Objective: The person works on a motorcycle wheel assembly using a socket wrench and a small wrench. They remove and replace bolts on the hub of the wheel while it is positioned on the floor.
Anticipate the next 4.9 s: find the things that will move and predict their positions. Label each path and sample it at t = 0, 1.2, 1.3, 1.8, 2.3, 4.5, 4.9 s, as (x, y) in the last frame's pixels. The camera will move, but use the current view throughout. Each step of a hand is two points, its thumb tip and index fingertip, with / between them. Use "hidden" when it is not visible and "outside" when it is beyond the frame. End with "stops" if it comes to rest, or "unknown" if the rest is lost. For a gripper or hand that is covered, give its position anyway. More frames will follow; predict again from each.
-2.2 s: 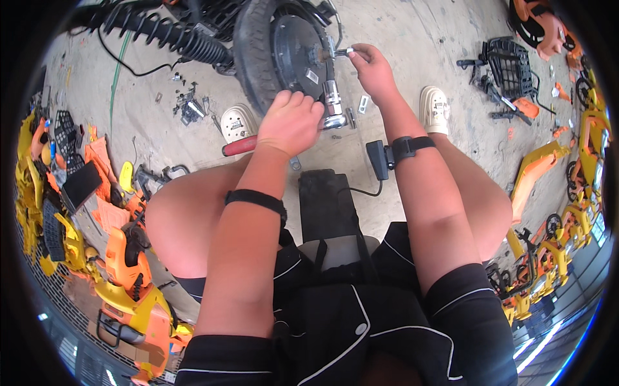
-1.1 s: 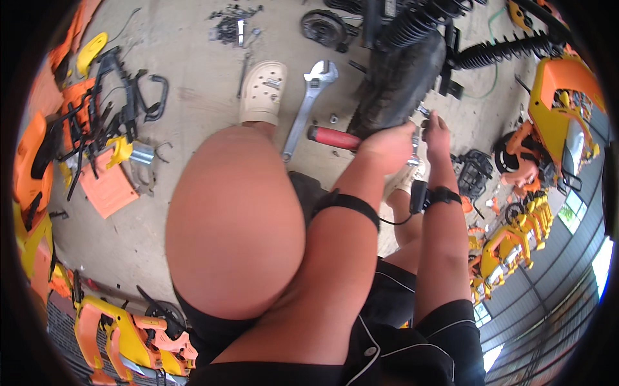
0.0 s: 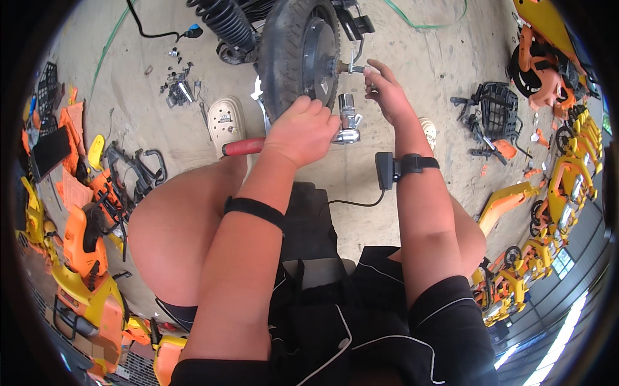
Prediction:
red-handled ratchet socket wrench: (293, 141) (292, 142) (290, 141) (290, 144) (290, 145) (288, 151) (288, 153)
small silver axle nut: (368, 69) (365, 92) (367, 89) (365, 71) (360, 70) hidden hidden
small silver axle nut: hidden (436, 79) (436, 79) (436, 79) (436, 79) (393, 80) (385, 82)
left hand: (327, 128)/(324, 130) (311, 136)/(317, 128) (312, 137)/(316, 130) (312, 139)/(315, 131) (313, 140)/(318, 130) (300, 148)/(309, 134) (302, 150)/(309, 137)
right hand: (369, 66)/(363, 68) (367, 85)/(361, 82) (374, 81)/(364, 78) (364, 73)/(368, 61) (357, 72)/(360, 66) (375, 85)/(382, 82) (373, 88)/(375, 82)

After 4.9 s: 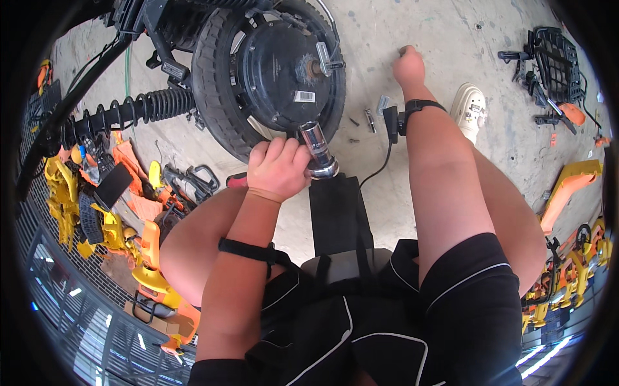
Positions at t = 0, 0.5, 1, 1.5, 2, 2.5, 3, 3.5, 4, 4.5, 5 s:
red-handled ratchet socket wrench: (285, 176) (285, 168) (296, 160) (310, 148) (311, 148) (303, 156) (298, 160) (292, 162) (288, 166) stops
black wheel with hub motor: (271, 77) (271, 76) (274, 77) (277, 65) (278, 64) (272, 71) stops
small silver axle nut: (401, 51) (378, 58) (336, 72) (337, 64) (338, 65) (338, 65) (338, 65) (338, 65) (339, 64) (338, 66) (334, 67)
left hand: (303, 166)/(302, 156) (307, 160)/(304, 150) (324, 149)/(317, 143) (331, 140)/(330, 136) (335, 140)/(333, 135) (328, 143)/(327, 139) (326, 146)/(321, 143) (320, 153)/(314, 143) stops
right hand: (399, 57)/(401, 48) (382, 34)/(382, 34) (357, 58)/(359, 45) (365, 44)/(369, 41) (375, 26)/(383, 57) (376, 36)/(372, 61) (376, 36)/(371, 53) (369, 33)/(364, 66) (351, 42)/(351, 82) (348, 40)/(351, 78) (360, 32)/(350, 64)

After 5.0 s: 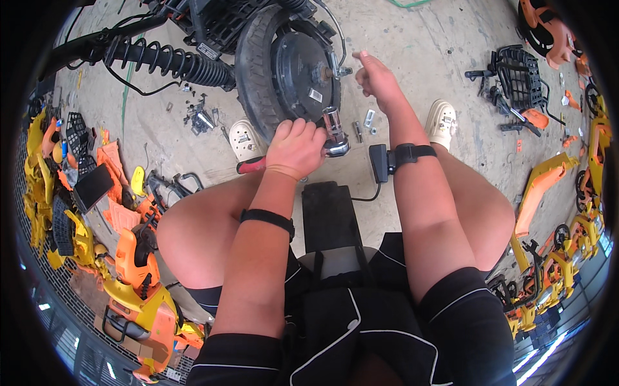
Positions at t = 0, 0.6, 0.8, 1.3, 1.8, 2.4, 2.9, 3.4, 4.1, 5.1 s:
red-handled ratchet socket wrench: (295, 158) (295, 159) (296, 159) (296, 158) (296, 158) (298, 152) (370, 169) (476, 127) (446, 105) (390, 118)
left hand: (321, 148)/(318, 139) (320, 150)/(319, 138) (321, 148)/(318, 138) (321, 149)/(320, 137) (322, 148)/(320, 138) (326, 139)/(320, 132) (387, 138)/(378, 129) (243, 81)/(214, 107) (269, 76)/(234, 95) (278, 81)/(242, 91)
right hand: (363, 49)/(351, 76) (364, 51)/(355, 71) (351, 61)/(347, 86) (337, 68)/(341, 69) (340, 67)/(350, 69) (415, 28)/(419, 42) (374, 94)/(384, 94) (480, 37)/(472, 40) (418, 29)/(424, 35) (383, 64)/(382, 72)

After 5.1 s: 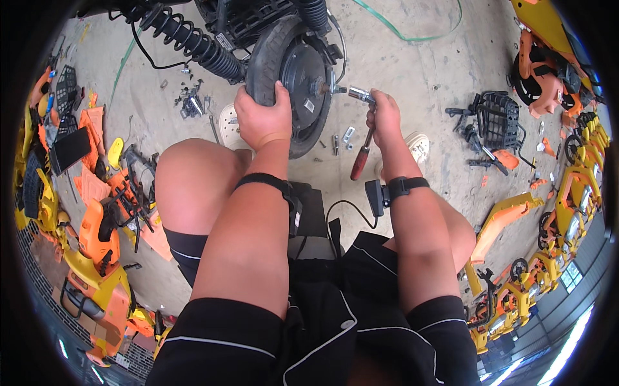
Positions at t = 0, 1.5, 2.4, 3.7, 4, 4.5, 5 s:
red-handled ratchet socket wrench: (368, 138) (367, 138) (368, 137) (369, 116) (370, 133) (365, 109) (367, 116)
right hand: (373, 90)/(370, 96) (363, 72)/(359, 89) (359, 80)/(361, 97) (363, 80)/(371, 85) (361, 77)/(369, 90) (355, 88)/(365, 90) (357, 86)/(365, 94)

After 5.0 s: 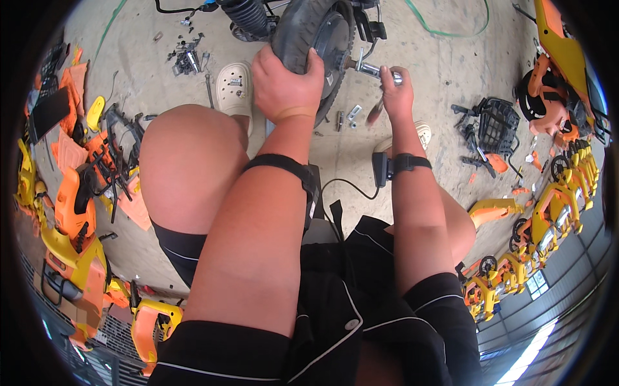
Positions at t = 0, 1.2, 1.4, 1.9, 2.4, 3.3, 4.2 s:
red-handled ratchet socket wrench: (384, 99) (381, 123) (382, 102) (381, 106) (379, 117) (383, 120) (386, 95)

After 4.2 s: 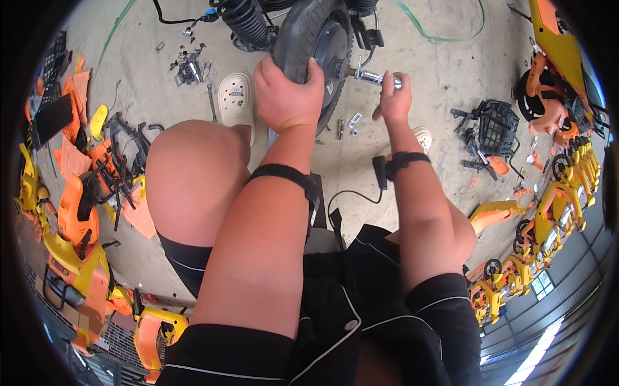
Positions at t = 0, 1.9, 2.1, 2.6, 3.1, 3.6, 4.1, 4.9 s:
red-handled ratchet socket wrench: (385, 101) (388, 105) (387, 126) (386, 126) (383, 112) (386, 101) (383, 111) (382, 107)
right hand: (385, 73)/(388, 79) (388, 72)/(392, 80) (386, 67)/(383, 83) (387, 70)/(385, 85) (388, 71)/(389, 82) (386, 73)/(390, 79) (403, 92)/(389, 85) (394, 79)/(391, 77)

